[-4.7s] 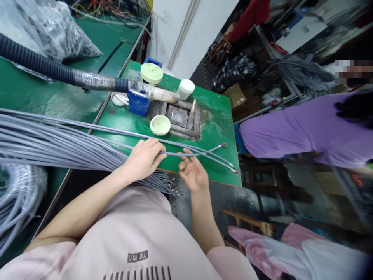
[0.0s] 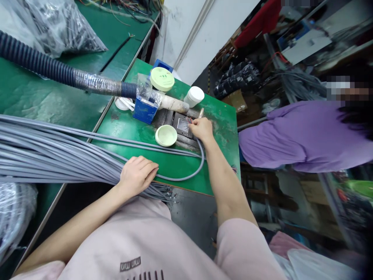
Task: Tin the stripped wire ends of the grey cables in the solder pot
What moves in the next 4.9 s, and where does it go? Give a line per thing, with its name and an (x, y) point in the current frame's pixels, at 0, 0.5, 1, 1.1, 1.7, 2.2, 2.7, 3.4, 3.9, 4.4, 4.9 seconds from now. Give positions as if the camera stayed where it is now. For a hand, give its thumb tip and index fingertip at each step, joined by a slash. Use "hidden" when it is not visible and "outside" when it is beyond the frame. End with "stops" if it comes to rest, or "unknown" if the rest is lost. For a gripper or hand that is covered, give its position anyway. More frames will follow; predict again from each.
grey cable with stripped wire ends: (188, 178) (187, 178) (199, 207) (198, 208) (198, 216) (190, 219) (169, 220) (160, 219) (210, 218) (199, 180) (202, 176)
left hand: (156, 169)/(158, 167) (156, 169)/(158, 166) (172, 164)/(169, 152) (173, 160)/(169, 152) (178, 167)/(181, 159) (182, 183)/(183, 181) (166, 182)/(170, 183) (158, 175)/(161, 180) (165, 167)/(169, 164) (158, 178)/(164, 176) (157, 176)/(162, 171)
right hand: (190, 125)/(190, 127) (191, 125)/(191, 129) (177, 150)/(180, 162) (171, 152)/(175, 165) (180, 172)/(179, 148) (177, 163)/(174, 168) (174, 169)/(168, 160) (166, 160)/(164, 161) (184, 161)/(178, 154) (184, 129)/(178, 129) (200, 121)/(193, 121)

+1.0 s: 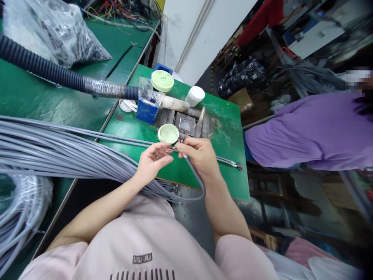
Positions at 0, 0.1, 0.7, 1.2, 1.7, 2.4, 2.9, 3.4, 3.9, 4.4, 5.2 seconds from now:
grey cable with stripped wire ends: (199, 197) (198, 197) (199, 207) (191, 209) (171, 210) (163, 209) (210, 206) (199, 173) (202, 169) (198, 146) (205, 206)
left hand: (173, 157)/(170, 148) (173, 154)/(170, 147) (179, 160)/(181, 153) (183, 176)/(184, 175) (168, 175)/(172, 177) (159, 168)/(163, 173) (166, 160)/(170, 159) (161, 172)/(165, 170) (159, 170)/(164, 165) (163, 162)/(168, 152) (172, 165)/(178, 162)
right hand: (176, 144)/(181, 156) (171, 146)/(176, 158) (180, 164)/(179, 143) (177, 156)/(175, 161) (175, 162)/(169, 155) (167, 154)/(165, 156) (184, 155)/(177, 148) (184, 125)/(179, 126) (199, 116)/(193, 118) (205, 109)/(200, 112) (187, 177)/(179, 172)

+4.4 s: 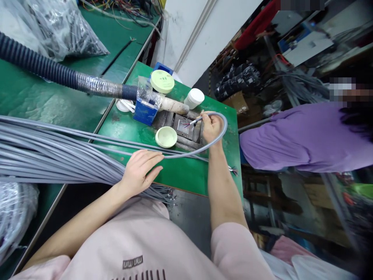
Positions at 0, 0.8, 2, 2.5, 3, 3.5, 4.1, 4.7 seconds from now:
grey cable with stripped wire ends: (197, 152) (204, 219) (183, 225) (180, 221) (180, 220) (180, 220) (180, 220) (181, 177)
left hand: (160, 168)/(166, 158) (170, 173)/(176, 169) (160, 177)/(157, 173) (161, 175)/(155, 172) (159, 170)/(155, 171) (159, 171)/(155, 169) (160, 170)/(156, 167) (166, 170)/(164, 169)
right hand: (204, 113)/(200, 116) (186, 187)/(177, 182) (166, 196)/(169, 206) (163, 192)/(167, 203) (163, 189)/(166, 199) (163, 189)/(165, 198) (162, 188)/(166, 198) (163, 178)/(165, 172)

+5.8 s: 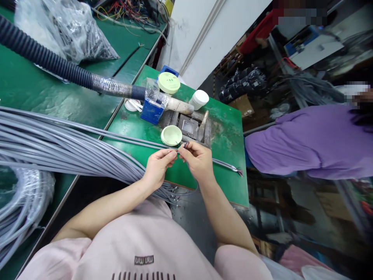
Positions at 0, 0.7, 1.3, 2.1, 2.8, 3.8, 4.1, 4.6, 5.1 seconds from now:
grey cable with stripped wire ends: (189, 187) (194, 183) (198, 178) (196, 173) (206, 197) (204, 212) (204, 209) stops
left hand: (178, 152)/(176, 153) (170, 166)/(173, 164) (170, 166)/(174, 164) (171, 164)/(175, 162) (168, 163)/(169, 155) (176, 167)/(172, 168) (176, 164)/(171, 167) (175, 162)/(172, 164) (173, 161)/(172, 163)
right hand: (179, 147)/(180, 152) (172, 134)/(174, 137) (190, 126)/(195, 130) (194, 126)/(199, 127) (183, 154)/(183, 147) (169, 175)/(168, 152) (170, 170)/(175, 162) (172, 164)/(179, 165) (172, 162)/(178, 165)

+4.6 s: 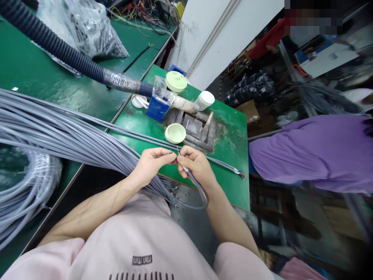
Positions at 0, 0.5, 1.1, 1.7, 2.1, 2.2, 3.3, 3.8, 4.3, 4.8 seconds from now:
grey cable with stripped wire ends: (205, 202) (206, 201) (206, 200) (205, 201) (206, 201) (206, 201) (207, 200) (206, 201) (207, 198) (208, 194)
left hand: (179, 155)/(175, 158) (177, 155)/(175, 157) (176, 155)/(175, 156) (175, 165)/(174, 165) (173, 159)/(172, 156) (174, 160)/(172, 156) (174, 159)/(171, 158) (175, 159)/(172, 159) (176, 156)/(173, 157) (179, 160)/(177, 160)

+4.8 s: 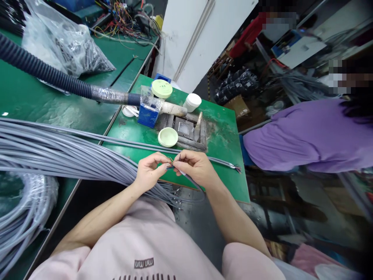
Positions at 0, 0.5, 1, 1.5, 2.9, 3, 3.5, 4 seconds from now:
grey cable with stripped wire ends: (202, 194) (208, 194) (212, 194) (208, 197) (196, 184) (197, 182) (193, 175) (193, 174)
left hand: (171, 164)/(169, 164) (172, 165)/(170, 163) (173, 166)/(174, 164) (175, 159)/(171, 159) (177, 155)/(175, 155) (176, 158)/(175, 156) (161, 160)/(164, 157) (159, 160)/(163, 157)
right hand: (172, 163)/(176, 166) (173, 166)/(177, 169) (176, 163)/(173, 164) (177, 171)/(182, 164) (179, 147)/(182, 154) (179, 142)/(184, 149) (171, 135)/(172, 137) (177, 132)/(180, 136)

